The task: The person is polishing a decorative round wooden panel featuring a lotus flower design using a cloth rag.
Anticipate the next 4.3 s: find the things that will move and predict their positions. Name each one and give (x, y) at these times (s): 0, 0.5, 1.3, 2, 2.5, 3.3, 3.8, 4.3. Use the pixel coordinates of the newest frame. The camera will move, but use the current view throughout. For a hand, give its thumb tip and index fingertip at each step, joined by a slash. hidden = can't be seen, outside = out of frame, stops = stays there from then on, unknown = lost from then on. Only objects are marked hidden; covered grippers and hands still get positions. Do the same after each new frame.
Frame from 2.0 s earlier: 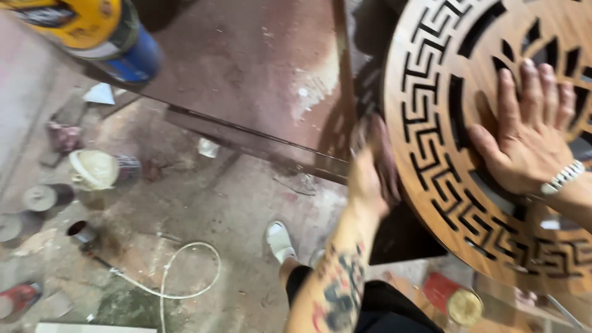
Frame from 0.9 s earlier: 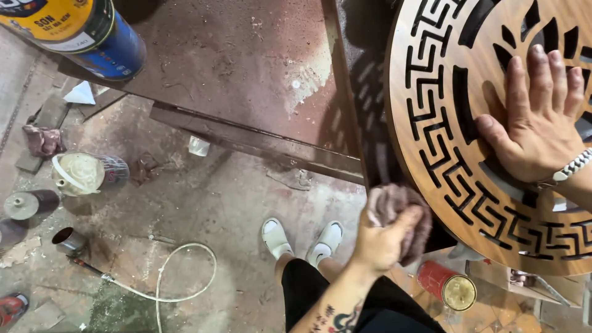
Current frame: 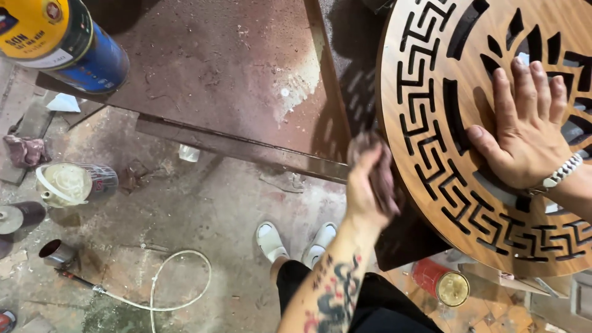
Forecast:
stained mauve cloth rag: (376, 172) (374, 159) (367, 133) (356, 186) (396, 158) (413, 123) (419, 119) (403, 77)
left hand: (377, 154)/(382, 146) (376, 144)/(371, 129) (372, 117)/(371, 107) (340, 169)/(357, 162) (398, 131)/(403, 134) (426, 113)/(414, 95) (430, 114)/(422, 93) (420, 76)/(410, 61)
right hand: (479, 130)/(506, 68) (476, 127)/(501, 67) (476, 133)/(499, 74) (492, 140)/(514, 77) (504, 104)/(547, 59) (500, 91)/(556, 51) (495, 100)/(557, 63) (495, 104)/(556, 66)

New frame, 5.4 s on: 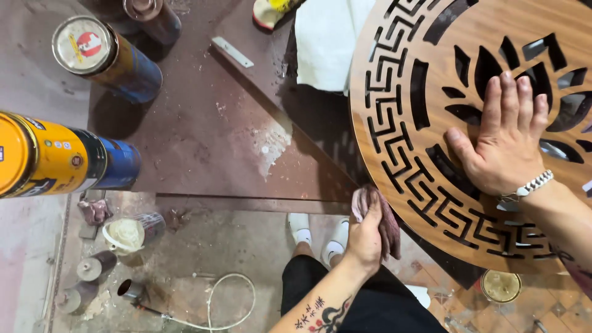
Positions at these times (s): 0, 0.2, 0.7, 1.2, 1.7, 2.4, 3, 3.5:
stained mauve cloth rag: (377, 218) (341, 157) (332, 191) (275, 74) (263, 91) (279, 85) (284, 107) (268, 105)
left hand: (366, 184)/(375, 188) (341, 128)/(354, 127) (348, 181)/(354, 172) (271, 47)/(283, 62) (255, 63)/(255, 64) (279, 58)/(269, 52) (292, 86)/(273, 83) (276, 107)/(262, 87)
right hand: (451, 131)/(497, 78) (447, 134)/(492, 77) (469, 121)/(524, 66) outside outside outside outside outside

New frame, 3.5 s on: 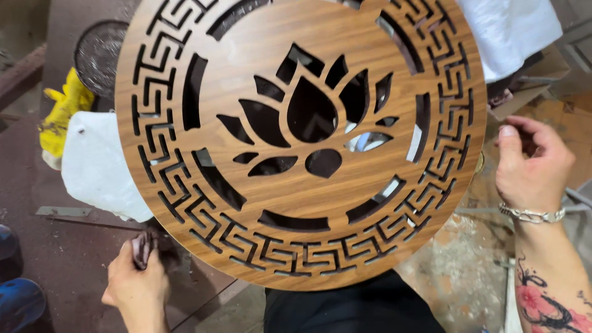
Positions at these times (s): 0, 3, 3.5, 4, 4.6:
stained mauve cloth rag: (148, 252) outside stops
left hand: (154, 252)/(133, 242) (145, 203)/(137, 176) (48, 242)/(53, 192) (118, 216)/(140, 219) (124, 230)/(147, 226)

